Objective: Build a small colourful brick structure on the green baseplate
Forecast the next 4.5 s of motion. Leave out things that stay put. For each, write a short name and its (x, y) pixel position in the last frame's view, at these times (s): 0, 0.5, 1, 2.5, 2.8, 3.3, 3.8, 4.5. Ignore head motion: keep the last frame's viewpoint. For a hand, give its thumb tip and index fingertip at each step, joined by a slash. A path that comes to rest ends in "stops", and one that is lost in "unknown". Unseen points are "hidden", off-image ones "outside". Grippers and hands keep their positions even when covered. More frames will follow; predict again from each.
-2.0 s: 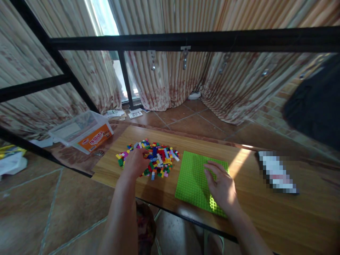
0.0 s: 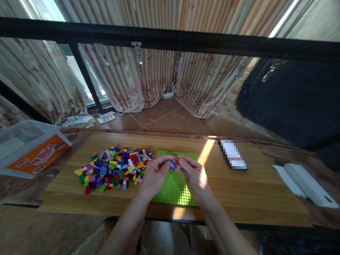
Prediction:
blue brick: (172, 164) hidden hidden hidden hidden hidden hidden (165, 163)
orange brick: (178, 161) (177, 160) (154, 174) (147, 178) stops
small lilac brick: hidden hidden hidden hidden hidden (106, 210) (126, 177) (186, 165)
left hand: (172, 162)/(176, 160) (169, 158)/(171, 166) (130, 147)/(133, 149) (80, 152)/(86, 153) (81, 150)/(86, 153) (87, 149)/(91, 151) (101, 146)/(102, 147) (165, 168)/(170, 155)
right hand: (180, 161)/(179, 158) (175, 163)/(177, 158) (152, 177)/(149, 171) (112, 176)/(115, 172) (114, 175)/(116, 175) (103, 216)/(99, 216) (123, 183)/(123, 181) (187, 159)/(184, 160)

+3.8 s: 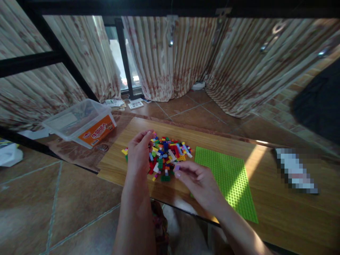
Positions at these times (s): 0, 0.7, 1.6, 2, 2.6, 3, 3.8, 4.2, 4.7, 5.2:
blue brick: hidden (209, 161) (221, 168) stops
small lilac brick: (177, 168) (236, 169) hidden hidden (226, 169) (235, 174) (235, 173) (234, 173) stops
left hand: (155, 132)/(154, 133) (208, 166)/(215, 154) (218, 168)/(221, 167) (216, 163)/(219, 165) (207, 167)/(213, 162) (208, 169)/(213, 164) (209, 170)/(213, 165) (209, 170)/(214, 166) stops
right hand: (176, 173)/(173, 171) (240, 163)/(232, 162) (243, 179)/(239, 185) (245, 178)/(243, 184) (221, 170)/(218, 165) (221, 172)/(217, 168) stops

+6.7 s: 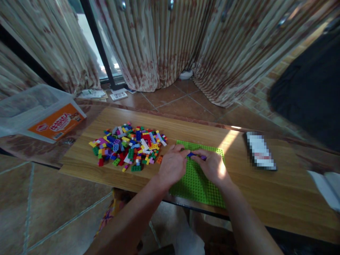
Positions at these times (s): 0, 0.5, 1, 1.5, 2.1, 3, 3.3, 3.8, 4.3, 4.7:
small lilac brick: (203, 157) (202, 158) (203, 158) (203, 157) (204, 156) (199, 158) (199, 157) stops
right hand: (193, 156)/(190, 155) (192, 157)/(189, 156) (193, 155)/(189, 154) (192, 156)/(188, 154) (193, 156)/(191, 153) (198, 161)/(197, 153) (198, 159)/(195, 156) (198, 157)/(193, 157) (196, 158)/(192, 158) (197, 155)/(195, 152)

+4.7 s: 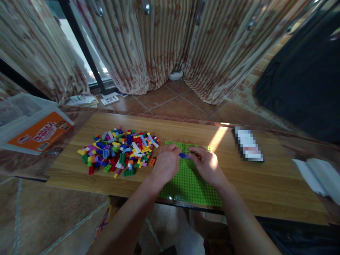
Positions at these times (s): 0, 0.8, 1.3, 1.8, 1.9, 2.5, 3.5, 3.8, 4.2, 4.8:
dark green brick: (129, 173) (129, 173) (129, 173) (129, 173) (129, 173) (129, 173) (126, 174) (131, 169) (134, 169) (137, 168)
left hand: (179, 157)/(181, 157) (179, 157)/(181, 158) (179, 156)/(182, 159) (179, 156)/(182, 158) (179, 157)/(181, 158) (173, 142)/(174, 139) (101, 137)/(98, 133) (90, 149)/(97, 141) (97, 150)/(102, 144) (103, 136)/(106, 132)
right hand: (189, 154)/(187, 151) (187, 156)/(184, 156) (186, 156)/(184, 157) (186, 156)/(183, 157) (187, 156)/(184, 157) (188, 153)/(188, 151) (126, 178)/(123, 177) (129, 173)/(126, 175) (134, 172)/(130, 168) (138, 170)/(137, 168)

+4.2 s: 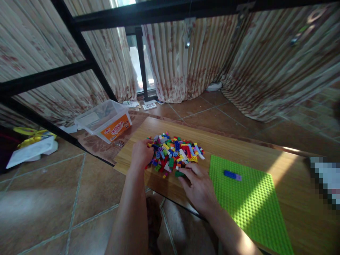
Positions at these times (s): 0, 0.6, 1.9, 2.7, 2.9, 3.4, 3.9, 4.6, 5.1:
dark green brick: (180, 174) (185, 173) (244, 177) (246, 180) (247, 180) (247, 181) (246, 179) stops
left hand: (150, 148)/(153, 143) (160, 137)/(161, 135) (235, 178)/(240, 174) (242, 187)/(242, 177) (241, 187)/(243, 177) (243, 182)/(243, 177) (242, 185)/(244, 178) (231, 176)/(236, 169) (227, 174)/(231, 170)
right hand: (181, 176)/(178, 171) (188, 176)/(187, 174) (250, 180)/(243, 176) (248, 179)/(241, 176) (248, 179)/(241, 177) (249, 180)/(241, 178) (247, 180)/(241, 176) (261, 177)/(256, 176) (252, 181)/(247, 178)

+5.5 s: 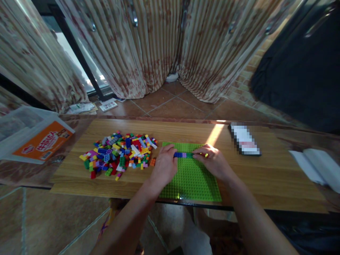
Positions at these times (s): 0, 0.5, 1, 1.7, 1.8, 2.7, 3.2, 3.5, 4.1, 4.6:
yellow brick: (145, 151) (145, 151) (145, 151) (145, 151) (145, 151) hidden hidden (145, 148) (168, 150) (175, 156)
left hand: (175, 157)/(178, 152) (175, 156)/(178, 154) (175, 156)/(179, 154) (176, 156)/(181, 155) (176, 156)/(181, 154) (142, 137)/(145, 134) (143, 154)/(147, 151) (145, 150)/(148, 148) (167, 149)/(169, 148) (176, 155)/(179, 155)
right hand: (194, 155)/(192, 155) (194, 155)/(192, 156) (193, 155)/(191, 154) (189, 156)/(187, 154) (189, 156)/(187, 154) (193, 150)/(192, 150) (188, 150)/(187, 150) (190, 149)/(188, 149) (181, 154)/(179, 150) (174, 160)/(174, 154)

